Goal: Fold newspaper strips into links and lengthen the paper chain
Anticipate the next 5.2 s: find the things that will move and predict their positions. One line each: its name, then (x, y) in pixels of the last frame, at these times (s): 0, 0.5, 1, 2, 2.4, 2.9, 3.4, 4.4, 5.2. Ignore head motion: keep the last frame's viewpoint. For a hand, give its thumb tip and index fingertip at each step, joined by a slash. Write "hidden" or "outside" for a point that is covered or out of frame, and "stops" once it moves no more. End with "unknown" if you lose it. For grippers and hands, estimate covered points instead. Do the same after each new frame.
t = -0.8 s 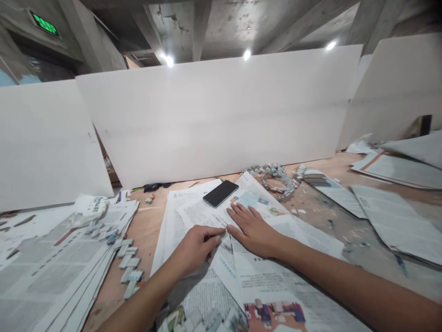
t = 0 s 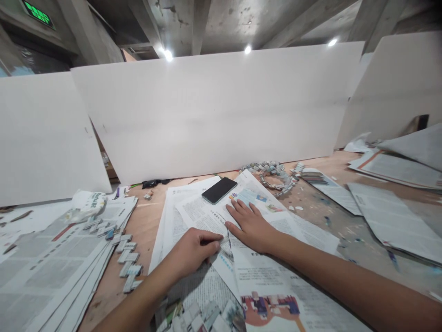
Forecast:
large newspaper sheet with cartoon and crowd photo: (281, 286) (280, 287) (282, 287) (285, 291) (287, 289) (287, 302) (291, 290) (272, 283) (262, 286)
left hand: (221, 245)/(225, 240) (225, 247)/(226, 237) (224, 255)/(226, 246) (199, 220)/(201, 219) (198, 224)/(199, 217) (204, 227)/(205, 233) (238, 249)/(238, 258) (218, 231)/(222, 242) (217, 234)/(222, 235)
right hand: (226, 224)/(227, 207) (230, 227)/(229, 211) (229, 226)/(228, 210) (244, 243)/(237, 217) (245, 243)/(234, 218) (249, 309)/(240, 292) (253, 236)/(254, 232) (251, 212)/(242, 213) (233, 231)/(229, 236)

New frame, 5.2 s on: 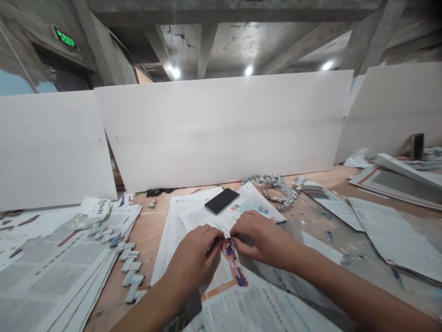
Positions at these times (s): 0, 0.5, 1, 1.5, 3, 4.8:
large newspaper sheet with cartoon and crowd photo: (266, 297) (266, 297) (268, 288) (269, 294) (277, 289) (279, 275)
left hand: (222, 243)/(227, 245) (217, 237)/(222, 240) (206, 226)/(208, 228) (218, 241)/(221, 245) (208, 227)/(210, 228) (217, 223)/(222, 221)
right hand: (237, 241)/(233, 246) (236, 239)/(238, 244) (245, 228)/(247, 234) (240, 239)/(245, 244) (239, 234)/(248, 233) (233, 199)/(234, 206)

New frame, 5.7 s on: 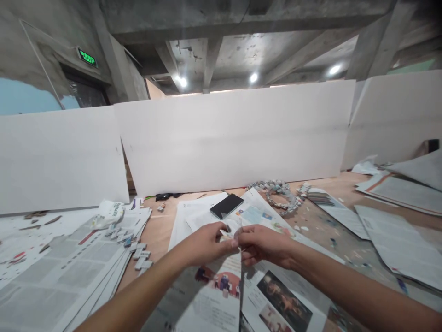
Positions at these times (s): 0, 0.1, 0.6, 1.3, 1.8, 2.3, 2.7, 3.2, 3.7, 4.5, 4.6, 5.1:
large newspaper sheet with cartoon and crowd photo: (207, 300) (212, 297) (213, 290) (210, 288) (210, 286) (210, 286) (210, 287) (211, 285) (210, 287) (210, 288) (209, 290) (210, 292)
left hand: (235, 241)/(231, 235) (236, 249)/(232, 248) (233, 249)/(229, 259) (229, 245)/(225, 254) (230, 241)/(224, 251) (229, 240)/(224, 249) (228, 239)/(223, 249) (227, 234)/(222, 243) (225, 233)/(222, 242) (220, 232)/(218, 242) (220, 234)/(218, 244) (220, 236)/(218, 245)
right hand: (233, 242)/(239, 242) (233, 237)/(239, 243) (235, 239)/(240, 246) (237, 228)/(243, 245) (236, 229)/(239, 249) (237, 229)/(244, 248) (235, 234)/(242, 253) (235, 234)/(239, 254) (234, 239)/(240, 258) (234, 240)/(243, 264) (234, 247)/(242, 270) (237, 246)/(244, 265)

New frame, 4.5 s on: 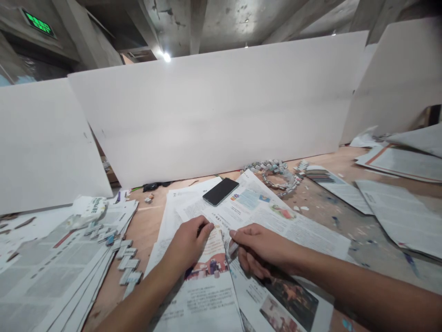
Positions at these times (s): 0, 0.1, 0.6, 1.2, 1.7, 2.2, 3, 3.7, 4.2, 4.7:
large newspaper sheet with cartoon and crowd photo: (200, 290) (200, 292) (200, 294) (196, 292) (183, 291) (172, 299) (198, 285) (179, 277) stops
newspaper piece with light blue panel: hidden hidden hidden hidden hidden hidden (242, 230) (260, 247) (268, 252) (271, 256)
left hand: (211, 223)/(209, 234) (211, 225)/(209, 236) (212, 227)/(210, 237) (202, 224)/(200, 231) (191, 216)/(185, 227) (169, 198)/(173, 201) (203, 277)/(201, 223) (196, 273)/(202, 233) (201, 269)/(203, 233) (204, 227)/(198, 228)
right hand: (228, 231)/(238, 258) (227, 239)/(237, 266) (231, 237)/(239, 259) (246, 202)/(253, 201) outside/(204, 323) outside/(201, 331) (285, 222)/(277, 209) (268, 220)/(280, 227) (264, 216)/(266, 234) (265, 218)/(263, 227)

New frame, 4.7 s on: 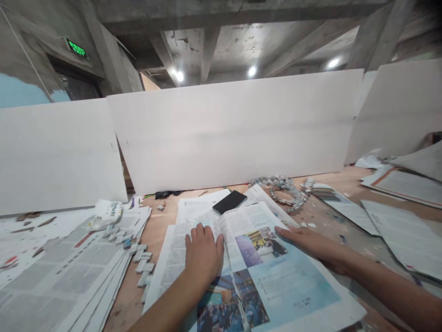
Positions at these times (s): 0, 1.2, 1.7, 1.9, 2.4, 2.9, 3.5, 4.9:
newspaper piece with light blue panel: (283, 267) (285, 267) (286, 275) (286, 277) (284, 276) (285, 278) (296, 283) (279, 286)
small torn newspaper scrap: hidden hidden hidden hidden hidden hidden (231, 241) (160, 224)
left hand: (219, 235)/(212, 237) (221, 237)/(212, 223) unknown
right hand: (277, 230)/(274, 240) (281, 227)/(280, 241) (292, 238)/(317, 250) (262, 237)/(262, 238) (234, 251)/(233, 251) (248, 227)/(238, 221) (256, 217)/(256, 221) (242, 275)/(235, 240)

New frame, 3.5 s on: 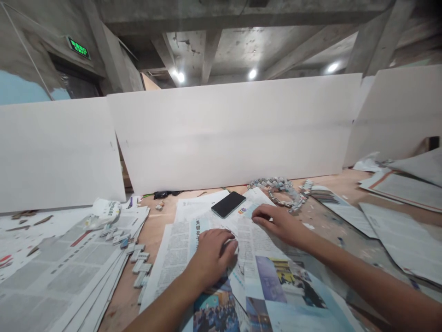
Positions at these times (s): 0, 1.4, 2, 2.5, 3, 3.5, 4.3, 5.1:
newspaper piece with light blue panel: (294, 284) (277, 287) (274, 285) (245, 240) (257, 221) (277, 223) (293, 212) (348, 238)
small torn newspaper scrap: (229, 242) (159, 224) stops
left hand: (235, 243)/(238, 241) (195, 225)/(198, 226) (232, 260)/(225, 263) (213, 220)/(210, 228) (201, 218)/(205, 217) (197, 229)/(200, 223) (194, 218)/(197, 220) (219, 248)/(214, 229)
right hand: (254, 217)/(254, 222) (239, 276)/(233, 241) (248, 237)/(240, 216) (258, 218)/(253, 217) (270, 205)/(264, 208) (291, 206)/(292, 190) (262, 242)/(260, 233) (240, 277)/(235, 279)

